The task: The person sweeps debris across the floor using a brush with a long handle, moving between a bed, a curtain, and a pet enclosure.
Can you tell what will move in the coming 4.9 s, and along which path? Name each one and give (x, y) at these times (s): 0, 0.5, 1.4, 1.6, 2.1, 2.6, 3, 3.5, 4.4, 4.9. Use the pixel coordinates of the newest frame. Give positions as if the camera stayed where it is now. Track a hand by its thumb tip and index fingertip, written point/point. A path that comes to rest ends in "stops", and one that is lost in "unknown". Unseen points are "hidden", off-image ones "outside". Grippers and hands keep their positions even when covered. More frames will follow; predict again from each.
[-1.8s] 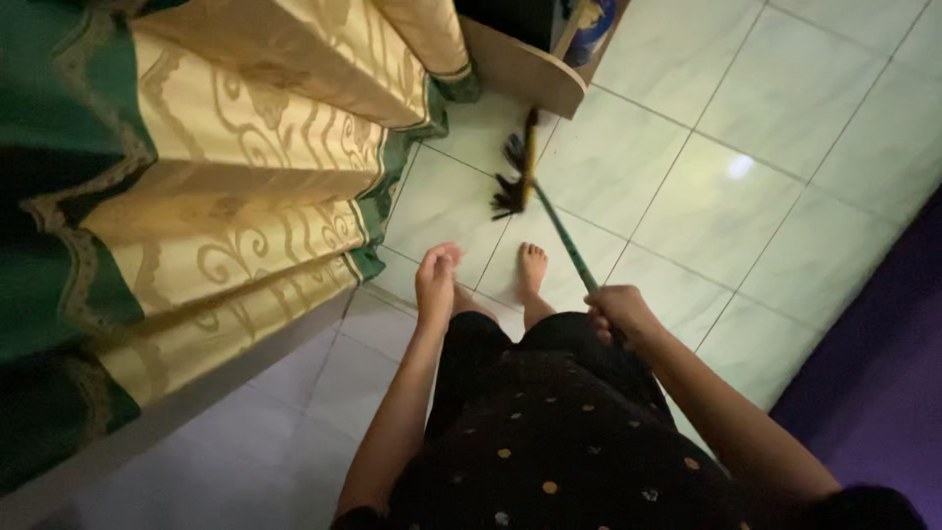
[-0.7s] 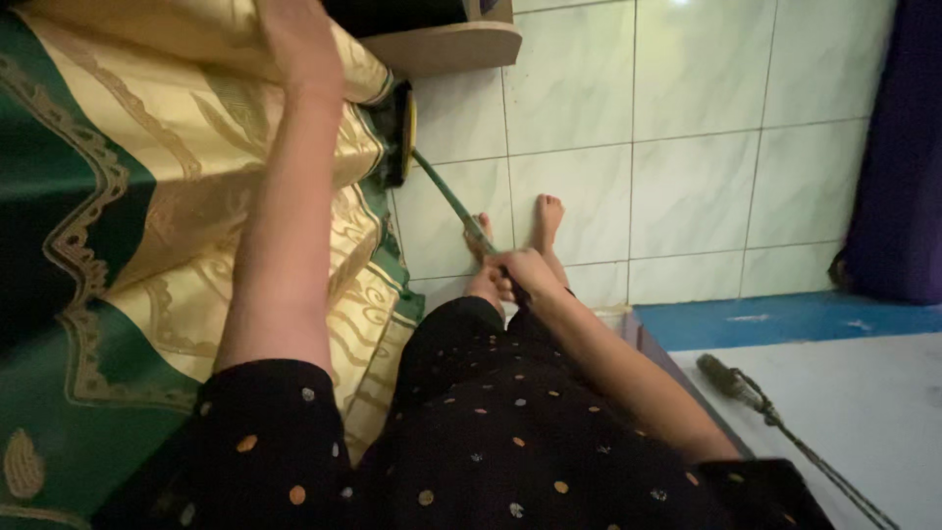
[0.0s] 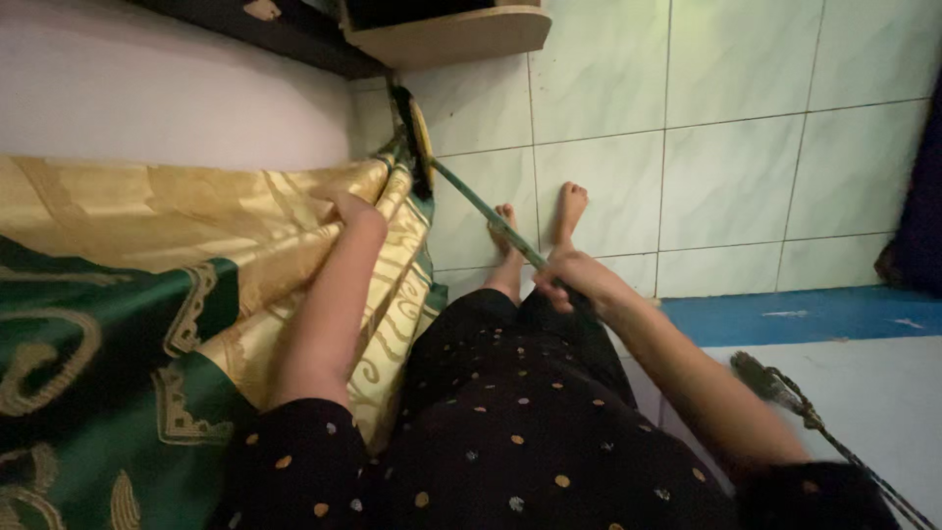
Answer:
green-handled broom with black bristles: (465, 191) (450, 194) (418, 191) (414, 187) (408, 160) (454, 190) (442, 211) (543, 180) (484, 202) (398, 211)
green and gold patterned curtain: (199, 317) (195, 330) (207, 313) (210, 328) (203, 343) (191, 341) (190, 328) (187, 301) (190, 308) (198, 330)
left hand: (378, 221)/(347, 216) (397, 274)/(384, 269) (407, 293)/(399, 291) (412, 304)/(406, 303) (410, 322)/(406, 321) (401, 321)/(398, 320) (395, 314)/(393, 315) (385, 286)/(382, 288) (378, 275)/(359, 257) (359, 280)/(333, 240)
right hand: (542, 276)/(547, 283) (513, 277)/(521, 280) (475, 280)/(479, 290) (446, 272)/(459, 281) (420, 215)/(427, 223) (498, 239)/(508, 245) (508, 288)/(518, 300) (571, 250)/(574, 259) (541, 290)/(544, 297) (428, 295)/(432, 306)

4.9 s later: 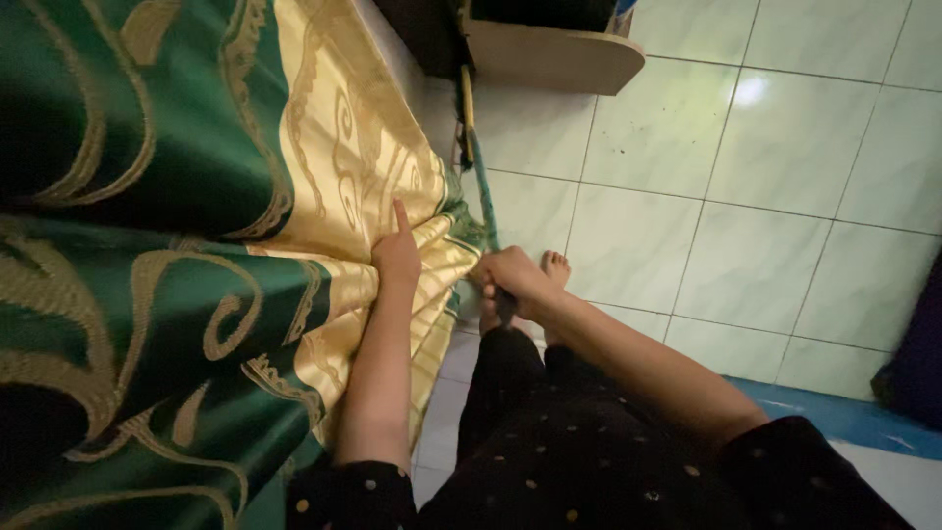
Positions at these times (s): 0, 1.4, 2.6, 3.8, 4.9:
green-handled broom with black bristles: (480, 177) (458, 166) (479, 168) (642, 232) (705, 236)
green and gold patterned curtain: (228, 250) (183, 199) (205, 166) (253, 206) (314, 214)
left hand: (403, 247)/(391, 200) (416, 253)/(395, 207) (399, 263)/(397, 214) (399, 248)/(403, 211) (403, 252)/(395, 242)
right hand: (482, 268)/(484, 280) (412, 256)/(418, 266) (466, 270)/(468, 265) (628, 331)/(630, 335) (683, 306)/(685, 313)

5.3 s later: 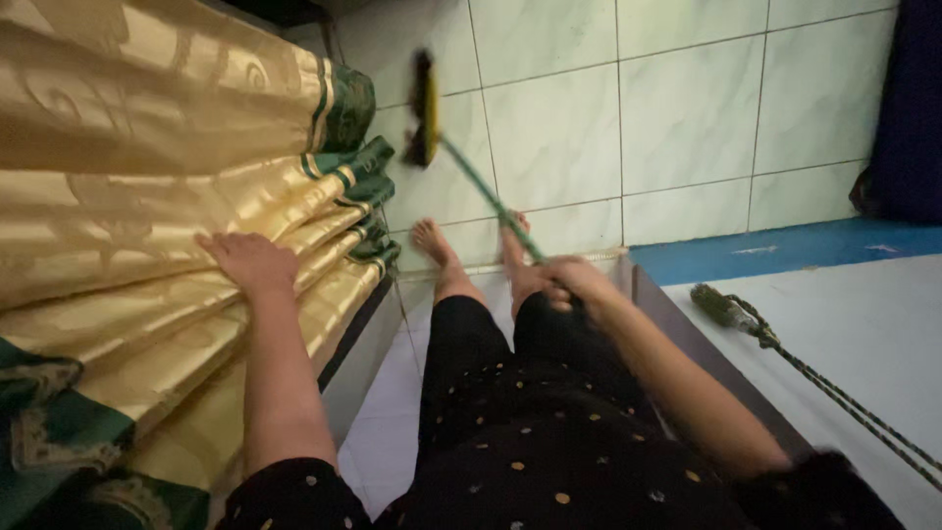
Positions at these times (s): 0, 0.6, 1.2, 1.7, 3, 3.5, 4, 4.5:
green-handled broom with black bristles: (471, 174) (601, 173) (476, 298) (487, 296) (568, 261) (508, 292) (552, 162) (450, 165)
green and gold patterned curtain: (169, 243) (163, 325) (211, 333) stops
left hand: (272, 248)/(242, 238) (364, 282)/(354, 269) (437, 380)/(431, 369) (460, 368)/(455, 355) (483, 365)/(479, 353) (483, 356)/(480, 344) (437, 338)/(437, 324) (417, 265)/(422, 248)
right hand: (544, 271)/(536, 274) (604, 255)/(605, 259) (535, 352)/(539, 357) (561, 394)/(560, 396) (603, 322)/(603, 323) (582, 365)/(578, 366) (573, 231)/(578, 242) (502, 241)/(518, 251)

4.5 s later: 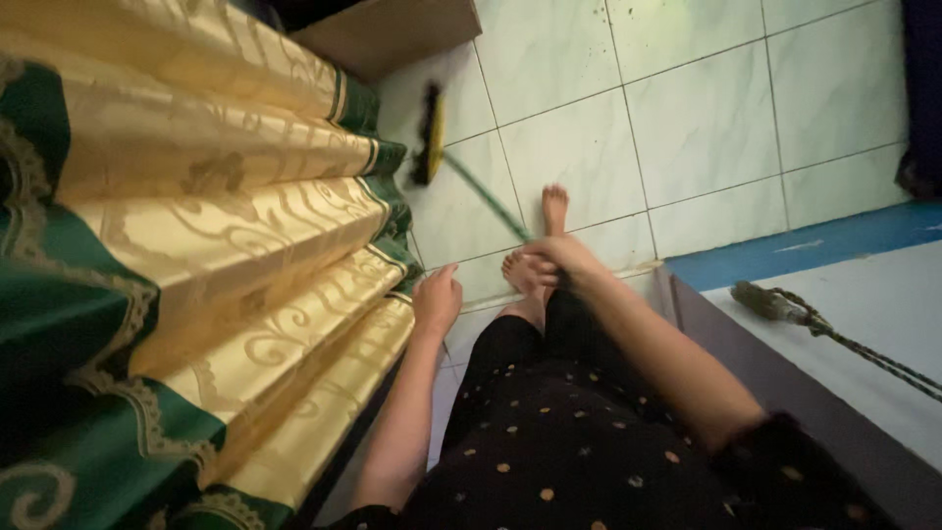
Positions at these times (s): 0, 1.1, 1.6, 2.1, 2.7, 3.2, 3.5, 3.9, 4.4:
green-handled broom with black bristles: (471, 181) outside outside (599, 190) outside (675, 207) (691, 78) outside (773, 143)
left hand: (452, 280)/(454, 264) (496, 84)/(494, 52) outside outside outside outside outside outside outside
right hand: (527, 245)/(543, 253) (574, 63)/(575, 80) (597, 40)/(602, 59) (539, 191)/(537, 198) outside (600, 223)/(594, 228) (601, 88)/(598, 90) (700, 90)/(715, 94) (707, 156)/(698, 157)

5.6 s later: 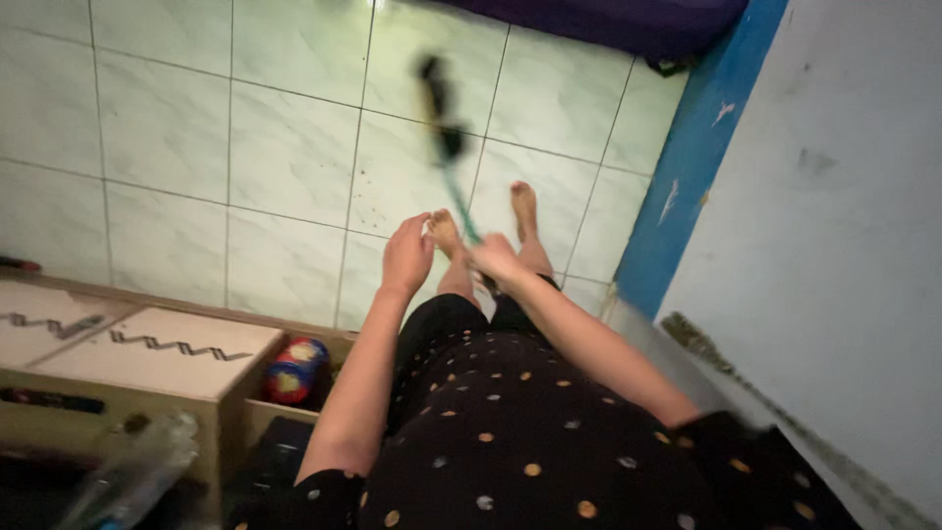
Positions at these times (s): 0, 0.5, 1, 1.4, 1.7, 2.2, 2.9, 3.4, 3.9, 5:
green-handled broom with black bristles: (452, 184) (588, 125) (534, 140) (380, 67) (437, 52) (244, 25) outside (337, 167) (308, 89) (225, 56)
left hand: (426, 238)/(425, 216) (493, 219)/(491, 199) (469, 230)/(463, 210) (426, 213)/(419, 195) (372, 195)/(364, 179) (336, 194)/(324, 183) (329, 147)/(316, 144) (341, 222)/(329, 220) (345, 204)/(333, 202) (362, 277)/(348, 274)
right hand: (471, 250)/(473, 259) (669, 259)/(665, 230) (558, 203)/(566, 210) (475, 139)/(470, 141) (498, 118)/(505, 119) (363, 56)/(369, 55) outside (373, 43)/(374, 28) outside (290, 3)/(301, 1)

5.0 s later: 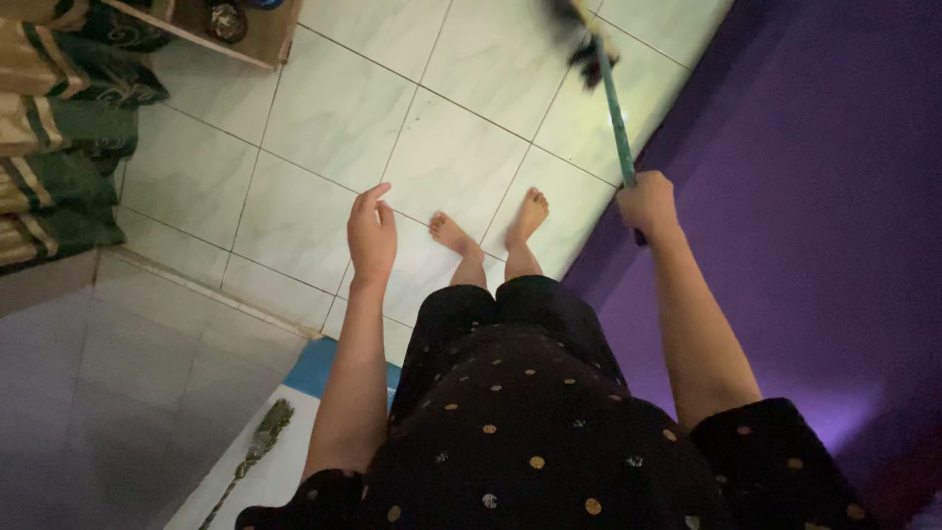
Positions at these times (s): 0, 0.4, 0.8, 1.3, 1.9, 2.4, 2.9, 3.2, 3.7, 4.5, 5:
green-handled broom with black bristles: (614, 110) (455, 127) (366, 246) (524, 63) (365, 187) (364, 65) outside outside outside outside outside
left hand: (382, 202)/(387, 184) (351, 238)/(354, 221) (328, 266)/(330, 249) (323, 264)/(325, 247) (322, 243)/(326, 225) (320, 208)/(324, 192) (350, 124)/(355, 108) (364, 75)/(372, 60) outside outside outside
right hand: (630, 194)/(629, 201) (556, 233)/(556, 234) (426, 265)/(434, 268) (552, 142)/(558, 148) (478, 237)/(489, 236) (428, 104)/(433, 108) outside outside (566, 17)/(567, 28) outside outside

